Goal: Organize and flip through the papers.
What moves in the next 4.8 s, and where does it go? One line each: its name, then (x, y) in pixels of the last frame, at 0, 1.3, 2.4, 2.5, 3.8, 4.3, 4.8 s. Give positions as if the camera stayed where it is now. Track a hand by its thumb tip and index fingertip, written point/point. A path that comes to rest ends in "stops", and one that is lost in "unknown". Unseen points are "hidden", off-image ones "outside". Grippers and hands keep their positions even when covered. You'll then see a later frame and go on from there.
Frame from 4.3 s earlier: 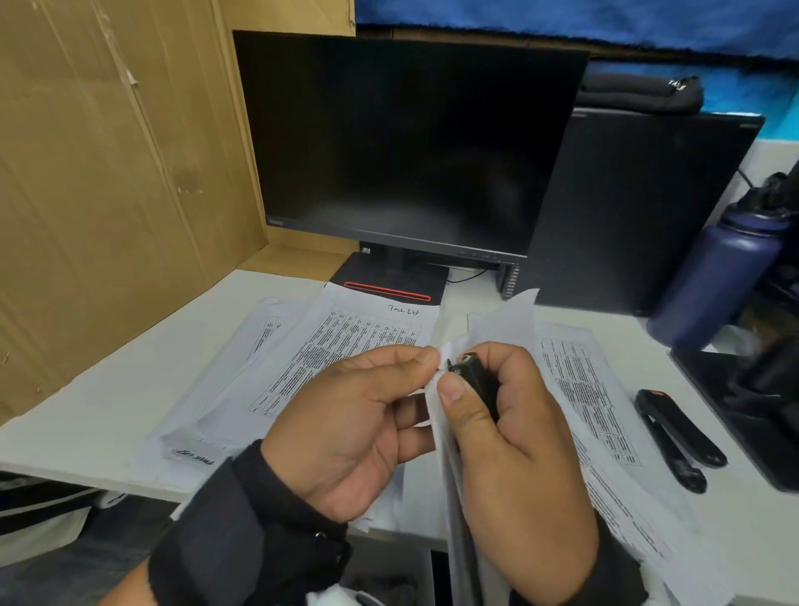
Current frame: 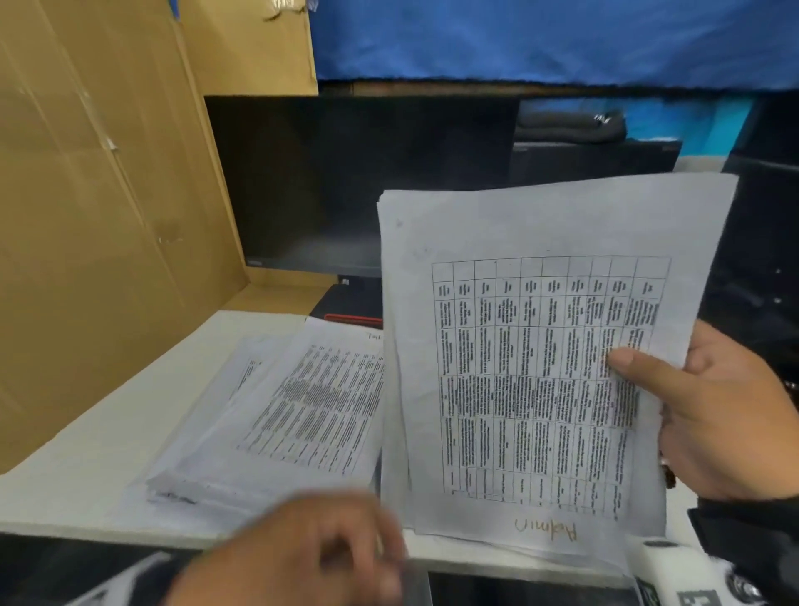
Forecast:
paper stack labeled Admin: (537, 381) (503, 354) (497, 349) (498, 352) (492, 370) (498, 359) (502, 343)
left hand: (411, 563)/(362, 561) (418, 320)/(418, 300) (450, 322)/(431, 305) (452, 322)/(435, 305) (405, 373)/(411, 365) (426, 355)/(416, 318) (412, 313)/(392, 264)
right hand: (624, 357)/(609, 312) (603, 283)/(598, 274) (511, 210)/(471, 196) (480, 219)/(475, 198) (576, 371)/(569, 332) (582, 326)/(601, 281) (586, 268)/(680, 166)

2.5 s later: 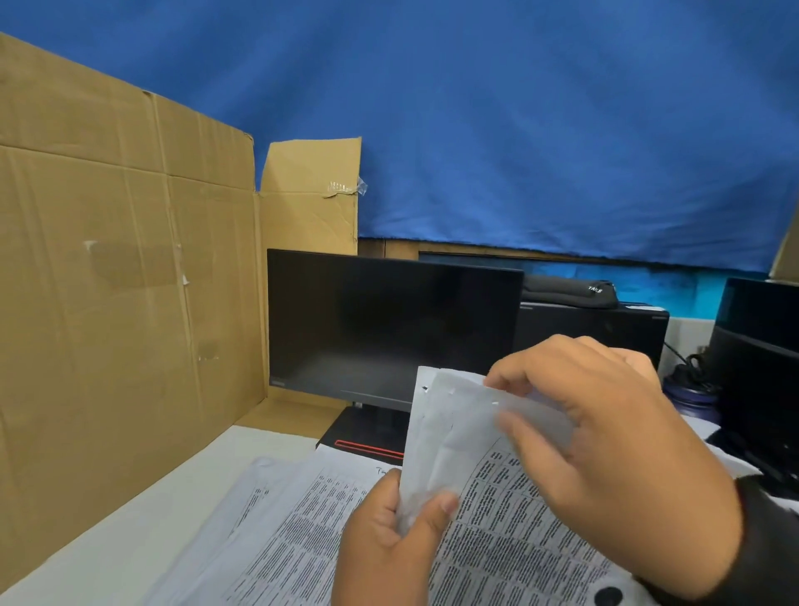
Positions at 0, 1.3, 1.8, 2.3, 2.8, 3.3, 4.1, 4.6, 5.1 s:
paper stack labeled Admin: (512, 540) (506, 540) (513, 533) (516, 518) (510, 512) (506, 507) (508, 530) (516, 563) (516, 563)
left hand: (468, 494)/(453, 473) (419, 534)/(425, 525) (442, 522)/(433, 478) (430, 475)/(415, 423) (422, 441)/(440, 424) (431, 423)/(447, 403) (433, 438)/(450, 416) (467, 440)/(490, 426) (481, 443)/(496, 462)
right hand: (495, 419)/(490, 401) (593, 550)/(582, 506) (593, 503)/(607, 461) (591, 447)/(659, 370) (594, 423)/(596, 385) (577, 416)/(566, 363) (587, 399)/(588, 394) (484, 434)/(487, 404) (500, 443)/(475, 431)

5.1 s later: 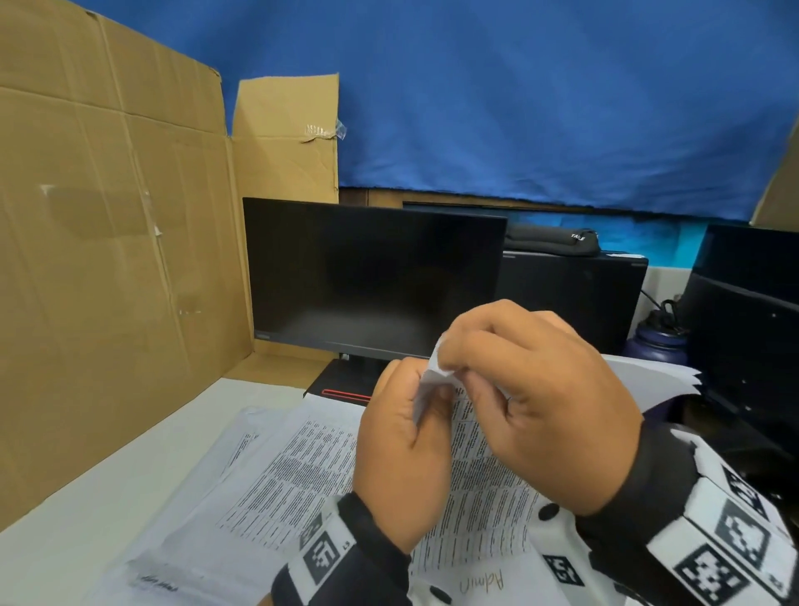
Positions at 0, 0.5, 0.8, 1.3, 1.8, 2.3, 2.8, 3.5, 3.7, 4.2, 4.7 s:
paper stack labeled Admin: (481, 477) (495, 486) (563, 331) (486, 445) (485, 424) (479, 442) (474, 425) (473, 431) (466, 438) (379, 398) (432, 511)
left hand: (453, 375)/(466, 392) (448, 385)/(453, 379) (397, 439)/(378, 405) unknown
right hand: (470, 373)/(444, 361) (467, 332)/(456, 332) (718, 213)/(713, 216) (585, 483)/(579, 456) (539, 409)/(548, 391) (540, 438)/(554, 414) (546, 383)/(542, 375) (540, 410)/(539, 389) (531, 431)/(528, 410) (560, 432)/(572, 431) (480, 398)/(498, 307)

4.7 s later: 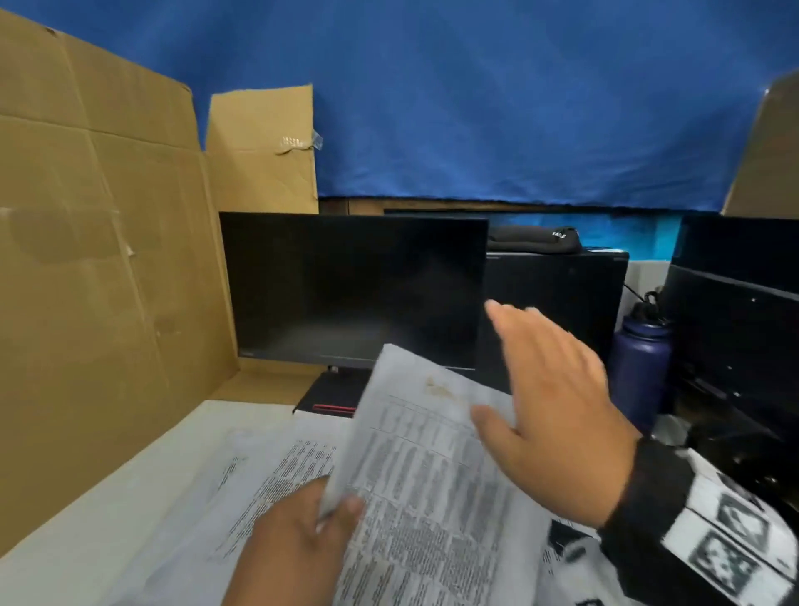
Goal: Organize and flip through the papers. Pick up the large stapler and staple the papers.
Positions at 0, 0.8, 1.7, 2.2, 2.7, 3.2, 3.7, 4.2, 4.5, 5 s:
large black stapler: (663, 549) (663, 549) (663, 549) (639, 544) (629, 542) (725, 518) (737, 531) (731, 518) (736, 521) (700, 499)
paper stack labeled Admin: (431, 525) (447, 422) (462, 451) (451, 446) (436, 522) outside outside outside outside outside
left hand: (362, 488)/(364, 496) (359, 378)/(384, 368) (401, 462)/(396, 443) (372, 436)/(388, 438) (347, 505)/(357, 535) (382, 555)/(367, 602) outside outside outside outside
right hand: (473, 402)/(485, 307) (518, 292)/(625, 173) (543, 448)/(528, 423) (548, 466)/(535, 435) (613, 501)/(645, 531) (693, 467)/(681, 469) (737, 452)/(651, 443) (751, 459)/(668, 458) (757, 456)/(678, 477) (719, 435)/(651, 456)

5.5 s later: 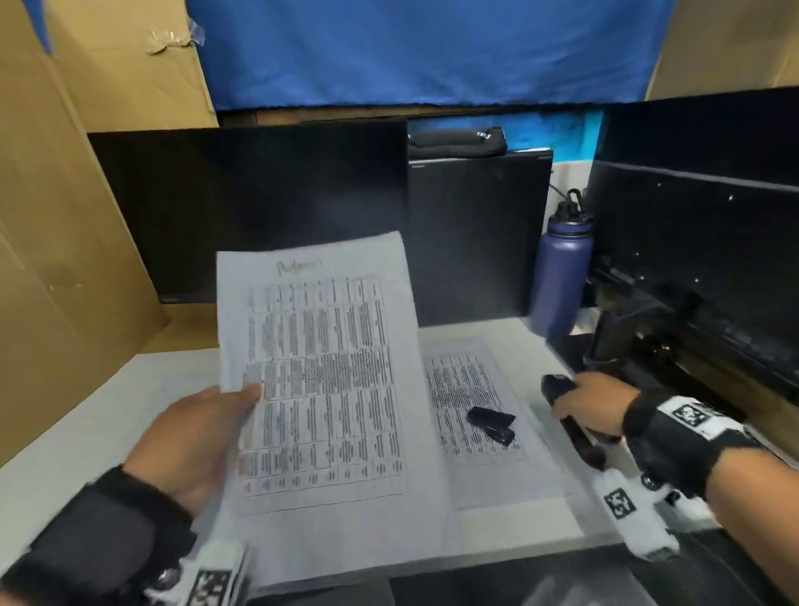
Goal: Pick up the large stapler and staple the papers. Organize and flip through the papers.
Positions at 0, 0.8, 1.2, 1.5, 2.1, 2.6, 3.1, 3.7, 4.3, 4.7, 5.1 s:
small black stapler: (492, 424) (542, 395) (548, 405) (552, 411) stops
paper stack labeled Admin: (327, 394) (441, 410) (449, 407) (451, 404) (417, 416) stops
paper stack labeled Task List: (241, 430) (241, 430) (241, 430) (241, 430) (241, 430) (249, 444) (292, 410) (378, 332) (389, 334) (387, 347) (386, 343)
left hand: (257, 388)/(273, 392) (377, 410)/(370, 404) (385, 437)/(375, 429) (398, 474)/(377, 462) (203, 426)/(202, 412) (143, 493)/(148, 468) (135, 470)/(107, 439) (246, 302)/(263, 280) (277, 255)/(274, 231) (248, 261)/(273, 243) (270, 295)/(290, 277)
right hand: (551, 407)/(565, 415) (552, 394)/(549, 388) (514, 435)/(521, 420) (510, 457)/(524, 430) (435, 520)/(451, 467) (295, 478)/(305, 478) (361, 427)/(348, 411) (445, 363)/(450, 331) (479, 292)/(472, 278) (455, 306)/(481, 258) (441, 321)/(436, 298)

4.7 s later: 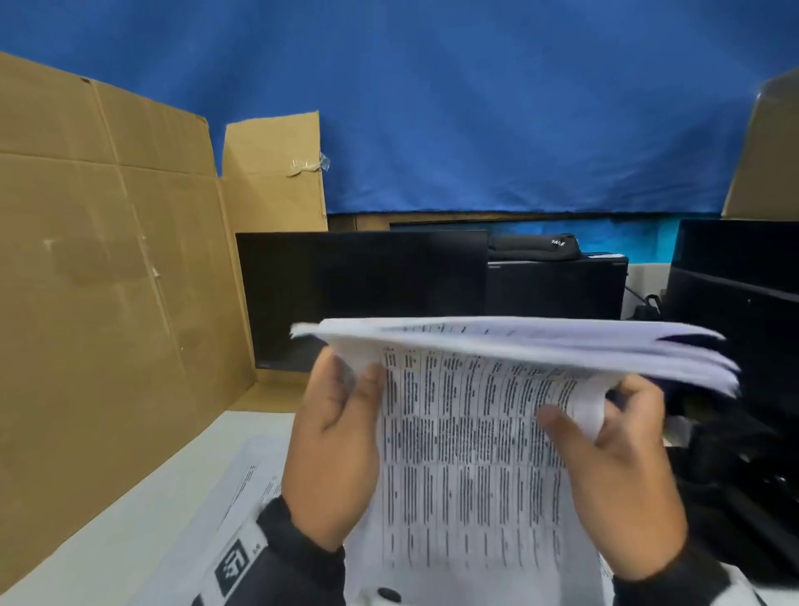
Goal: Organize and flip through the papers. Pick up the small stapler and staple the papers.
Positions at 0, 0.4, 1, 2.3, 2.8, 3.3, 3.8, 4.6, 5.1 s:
small black stapler: (642, 537) (642, 537) (642, 537) (647, 535) (635, 517) (513, 504) (464, 581) (450, 590) (459, 590)
paper stack labeled Task List: (472, 444) (465, 437) (460, 461) (430, 549) (436, 558) outside outside outside outside
left hand: (377, 363)/(397, 349) (380, 386)/(396, 372) (384, 415)/(399, 396) (352, 511)/(368, 502) (360, 513)/(378, 503) (454, 602)/outside (436, 558)/(440, 557) (408, 525)/(423, 539) (413, 538)/(436, 552)
right hand: (543, 414)/(571, 373) (526, 425)/(522, 403) (525, 461)/(519, 453) (686, 581)/(693, 546) (625, 518)/(675, 536) (510, 504)/(534, 540) (464, 605)/(484, 593) (419, 605)/outside (431, 602)/outside

